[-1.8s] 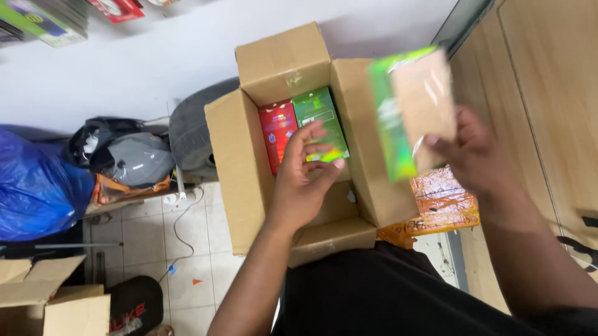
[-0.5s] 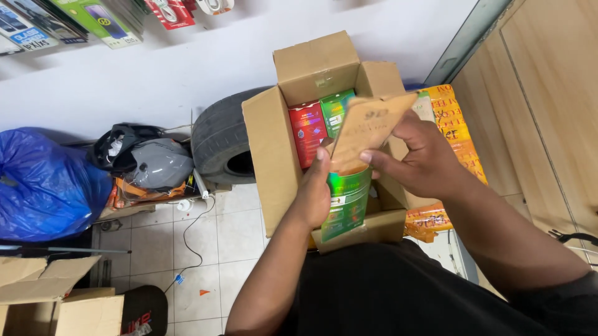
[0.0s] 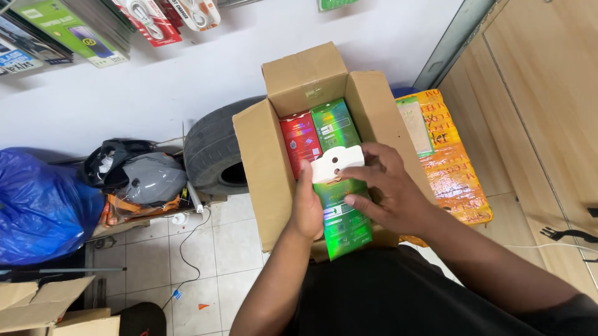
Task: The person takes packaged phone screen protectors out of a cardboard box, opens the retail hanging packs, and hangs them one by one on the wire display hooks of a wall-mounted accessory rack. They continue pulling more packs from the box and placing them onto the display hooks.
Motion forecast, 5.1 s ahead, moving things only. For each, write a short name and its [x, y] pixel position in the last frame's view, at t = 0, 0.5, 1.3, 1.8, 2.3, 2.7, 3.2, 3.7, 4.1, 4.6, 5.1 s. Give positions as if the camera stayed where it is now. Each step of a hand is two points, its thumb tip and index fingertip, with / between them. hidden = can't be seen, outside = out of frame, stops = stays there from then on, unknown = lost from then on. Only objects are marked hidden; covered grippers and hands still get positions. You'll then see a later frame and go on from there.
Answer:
green retail sleeve: [342, 205] [340, 196] [339, 134] [335, 127] stops
green retail sleeve: [418, 129] [418, 129] [418, 129] [418, 129] [418, 129] [418, 129] [417, 117] [440, 95] [356, 175] [328, 184] [350, 200]
tan screen protector: [415, 127] [415, 127] [415, 127] [415, 127] [415, 127] [415, 127] [422, 121] [478, 85] [385, 150] [359, 173] [391, 116]
left hand: [299, 161]/[347, 154] [327, 166]/[320, 159] [313, 161]/[324, 163] [315, 160]/[330, 163] [310, 162]/[326, 167] [307, 162]/[323, 166] [309, 158]/[326, 165] [340, 158]/[337, 154] [337, 138]/[335, 131] [296, 148]/[323, 137] [304, 159]/[365, 154]
right hand: [350, 200]/[345, 174] [341, 255]/[348, 180] [346, 162]/[343, 145] [349, 166]/[341, 145] [343, 195]/[352, 184] [342, 163]/[345, 162] [407, 148]/[442, 131] [467, 116]/[479, 102] [397, 175]/[386, 160] [376, 197]/[365, 180] [375, 149]/[366, 141]

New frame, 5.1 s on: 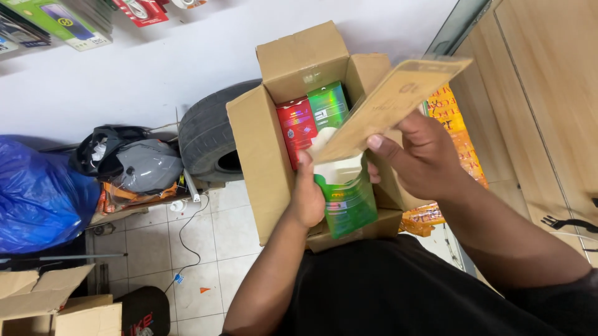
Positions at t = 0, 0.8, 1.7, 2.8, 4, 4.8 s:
green retail sleeve: [346, 196] [335, 190] [346, 103] [377, 105] stops
green retail sleeve: [426, 113] [426, 113] [426, 113] [426, 113] [455, 100] [390, 172]
black-edged screen protector: [424, 111] [424, 111] [424, 111] [424, 111] [485, 95] [435, 130]
left hand: [296, 152]/[362, 145] [285, 150]/[346, 139] [341, 142]/[330, 128] [367, 163]/[358, 153] [438, 187]/[421, 182] [350, 132]/[383, 123]
right hand: [373, 141]/[363, 132] [346, 185]/[349, 154] [340, 146]/[354, 100] [373, 128]/[388, 101] [471, 112]/[487, 102] [438, 149]/[429, 139]

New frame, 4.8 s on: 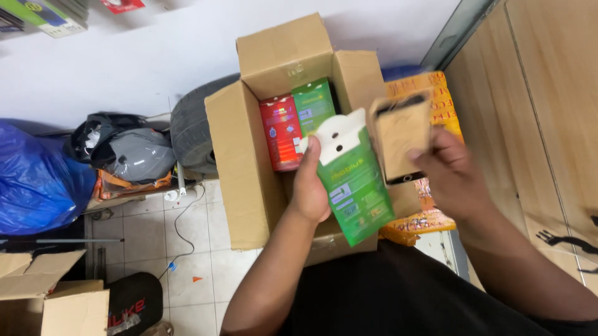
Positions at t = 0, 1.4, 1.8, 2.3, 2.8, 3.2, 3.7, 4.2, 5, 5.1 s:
green retail sleeve: [350, 182] [338, 191] [323, 196] [318, 111] [323, 115] [333, 125] [333, 117] [327, 122] [317, 127] [317, 127]
green retail sleeve: hidden hidden hidden hidden hidden hidden hidden [398, 148] [423, 165] [421, 164]
matte ceramic screen protector: hidden hidden hidden hidden hidden hidden hidden [406, 163] [431, 177] [429, 176]
green retail sleeve: hidden hidden hidden hidden hidden hidden hidden [403, 115] [443, 144] [443, 144]
black-edged screen protector: hidden hidden hidden hidden hidden hidden hidden [406, 122] [442, 157] [442, 157]
stack of green packs: hidden hidden hidden hidden hidden hidden hidden [400, 109] [440, 139] [440, 139]
open cardboard box: [304, 145] [304, 145] [304, 145] [304, 145] [304, 145] [304, 145] [304, 145] [304, 145] [334, 134] [331, 138]
left hand: [309, 138]/[349, 129] [286, 145]/[342, 131] [307, 174]/[306, 149] [307, 157]/[304, 142] [316, 153]/[310, 145] [347, 155]/[308, 131] [350, 150]/[316, 129] [346, 158]/[312, 134] [393, 210]/[373, 195] [404, 214]/[384, 194]
right hand: [404, 159]/[396, 148] [339, 189]/[341, 164] [326, 246]/[335, 190] [313, 160]/[322, 121] [339, 137]/[351, 110] [386, 143]/[399, 135] [361, 137]/[366, 134] [397, 145]/[410, 132] [418, 194]/[454, 167] [421, 192]/[453, 169]

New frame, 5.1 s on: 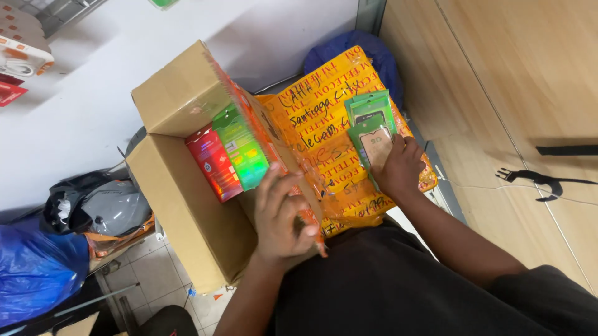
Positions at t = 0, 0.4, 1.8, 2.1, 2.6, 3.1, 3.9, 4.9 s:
green retail sleeve: [365, 140] [368, 152] [250, 230] [236, 243] [246, 250] [223, 266] [214, 248] [249, 137]
matte ceramic screen protector: [377, 149] [382, 146] [301, 203] [289, 217] [278, 199] [218, 160] hidden hidden
open cardboard box: [224, 168] [235, 172] [248, 162] stops
left hand: [320, 221]/[303, 201] [353, 205]/[336, 190] [223, 198]/[233, 179] [178, 208]/[236, 193] [245, 208]/[265, 187] [174, 215]/[252, 187] [159, 211]/[209, 175] [234, 186]/[231, 177]
right hand: [374, 168]/[396, 136] [378, 166]/[401, 145] [302, 205]/[295, 177] [293, 221]/[287, 201] [281, 202]/[271, 180] [221, 173]/[209, 143] [238, 239]/[231, 177] [260, 186]/[248, 155]

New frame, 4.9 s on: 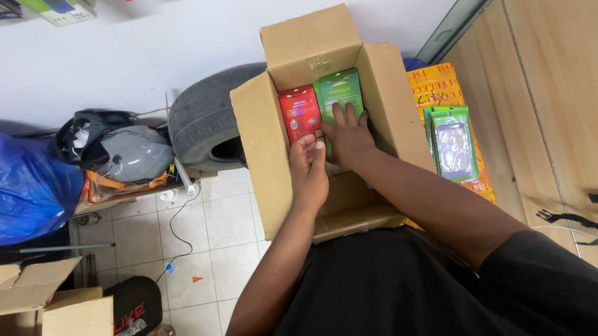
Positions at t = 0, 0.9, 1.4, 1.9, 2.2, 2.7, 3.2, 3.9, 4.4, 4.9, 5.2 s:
green retail sleeve: [339, 105] [337, 102] [339, 98] [338, 98] [338, 97] [334, 98] [329, 95] stops
green retail sleeve: [453, 144] [453, 144] [453, 144] [453, 144] [453, 144] [453, 144] [457, 128] [468, 126] [388, 161] [341, 167] [334, 170]
black-edged screen protector: [454, 147] [454, 147] [454, 147] [454, 147] [454, 147] [454, 147] [462, 134] [507, 126] [427, 143] [441, 64] [342, 98]
left hand: [321, 144]/[313, 137] [323, 144]/[321, 143] [323, 143]/[321, 143] [322, 143]/[320, 143] [323, 142]/[321, 142] [315, 142]/[316, 142] [409, 162]/[398, 152] [433, 166]/[420, 143] [362, 125]/[358, 114] [300, 121]/[358, 117] [296, 123]/[348, 112]
right hand: [328, 158]/[324, 124] [341, 147]/[326, 115] [342, 146]/[325, 119] [337, 146]/[325, 116] [337, 141]/[329, 110] [342, 159]/[333, 111] [441, 161]/[488, 137] [496, 139]/[506, 127] [434, 156]/[424, 140] [405, 110]/[394, 87] [355, 120]/[345, 106]

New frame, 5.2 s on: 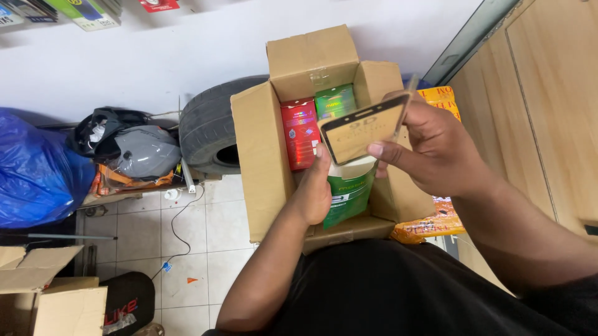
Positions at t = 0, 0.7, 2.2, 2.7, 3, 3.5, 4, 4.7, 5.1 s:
green retail sleeve: [348, 191] [352, 191] [335, 188] [344, 187] [343, 184] [332, 184] [339, 118] [355, 120] [360, 126]
black-edged screen protector: [364, 129] [330, 117] [317, 159] hidden hidden hidden hidden hidden hidden
left hand: [317, 145]/[366, 138] [296, 142]/[347, 124] [285, 154]/[335, 134] [326, 160]/[326, 143] [298, 152]/[347, 138] [315, 159]/[315, 137] [325, 162]/[315, 152] [336, 163]/[327, 154] [362, 129]/[337, 131]
right hand: [374, 149]/[366, 135] [353, 133]/[358, 136] [341, 245]/[355, 169] [345, 240]/[362, 176] [341, 230]/[358, 157] [342, 242]/[340, 178] [332, 159]/[349, 128] [345, 169]/[350, 131] [455, 170]/[497, 149]

